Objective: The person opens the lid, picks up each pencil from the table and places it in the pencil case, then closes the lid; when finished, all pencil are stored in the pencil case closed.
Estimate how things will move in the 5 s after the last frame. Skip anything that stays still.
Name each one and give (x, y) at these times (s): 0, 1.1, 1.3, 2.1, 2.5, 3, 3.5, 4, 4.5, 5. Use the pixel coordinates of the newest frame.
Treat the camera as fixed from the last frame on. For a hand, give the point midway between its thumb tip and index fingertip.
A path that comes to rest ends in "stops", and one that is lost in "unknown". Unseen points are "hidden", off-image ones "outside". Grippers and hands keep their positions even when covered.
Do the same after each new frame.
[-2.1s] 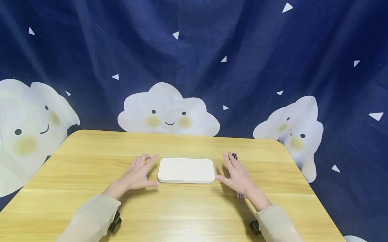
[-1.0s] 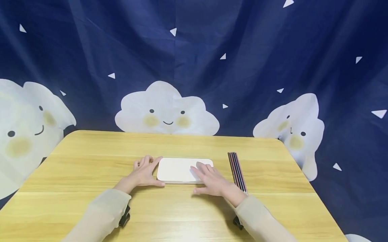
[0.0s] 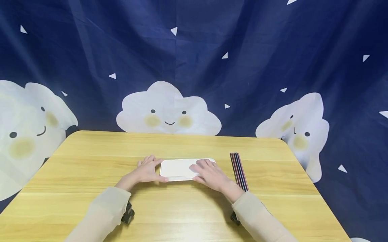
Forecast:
left hand: (165, 171) (166, 165) (165, 165) (165, 170) (166, 174) (165, 177) (166, 177) (166, 180) (166, 176) (165, 175)
right hand: (191, 174) (189, 169) (189, 167) (191, 163) (194, 163) (206, 164) (205, 155) (205, 149) (206, 147) (210, 147)

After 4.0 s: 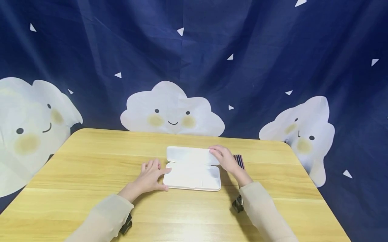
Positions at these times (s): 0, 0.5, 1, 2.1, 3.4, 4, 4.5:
red striped pencil: (243, 163) (243, 163) (243, 163) (243, 163) (243, 163) (238, 177) (242, 176)
right hand: (208, 150) (209, 148) (213, 148) (216, 152) (242, 168) (246, 172) (250, 174)

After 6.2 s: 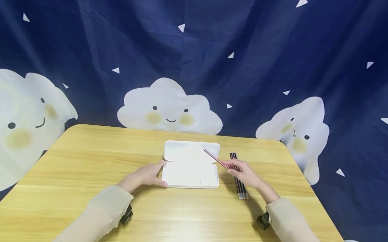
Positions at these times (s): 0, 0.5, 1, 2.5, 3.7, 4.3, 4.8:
red striped pencil: (220, 162) (207, 165) (196, 168) (191, 174) hidden hidden hidden
dark blue striped pencil: (242, 183) (242, 183) (242, 183) (242, 183) (242, 183) (242, 183) (242, 175)
right hand: (224, 168) (212, 170) (200, 172) (194, 173) (226, 170) (238, 172) (240, 173)

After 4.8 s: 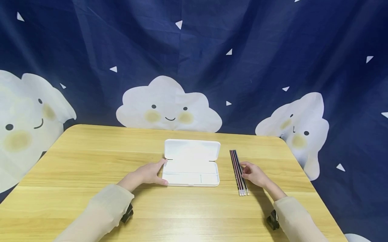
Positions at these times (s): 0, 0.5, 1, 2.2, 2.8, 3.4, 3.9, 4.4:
dark blue striped pencil: (242, 171) (243, 171) (244, 167) (213, 160) (201, 163) (192, 167) (190, 169) (189, 172)
right hand: (240, 171) (242, 171) (243, 170) (217, 166) (206, 167) (198, 168) (194, 170) (192, 171)

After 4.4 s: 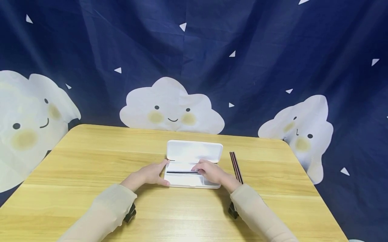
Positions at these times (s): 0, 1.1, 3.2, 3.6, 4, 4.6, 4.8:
black striped pencil: (239, 173) (239, 173) (241, 174) (245, 174) (247, 173) (250, 170) (248, 167)
right hand: (194, 173) (202, 170) (240, 172) (242, 172) (247, 173) (249, 171) (248, 169)

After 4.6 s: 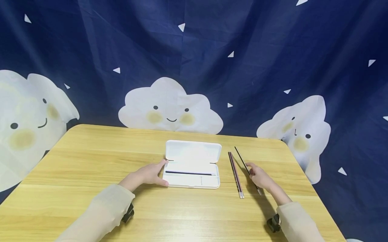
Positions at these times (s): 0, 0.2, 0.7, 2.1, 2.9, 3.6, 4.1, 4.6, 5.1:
black striped pencil: (247, 169) (246, 166) (239, 164) (208, 160) (195, 166) (190, 169) stops
right hand: (248, 171) (246, 169) (239, 167) (215, 167) (203, 169) (197, 172) (196, 172) stops

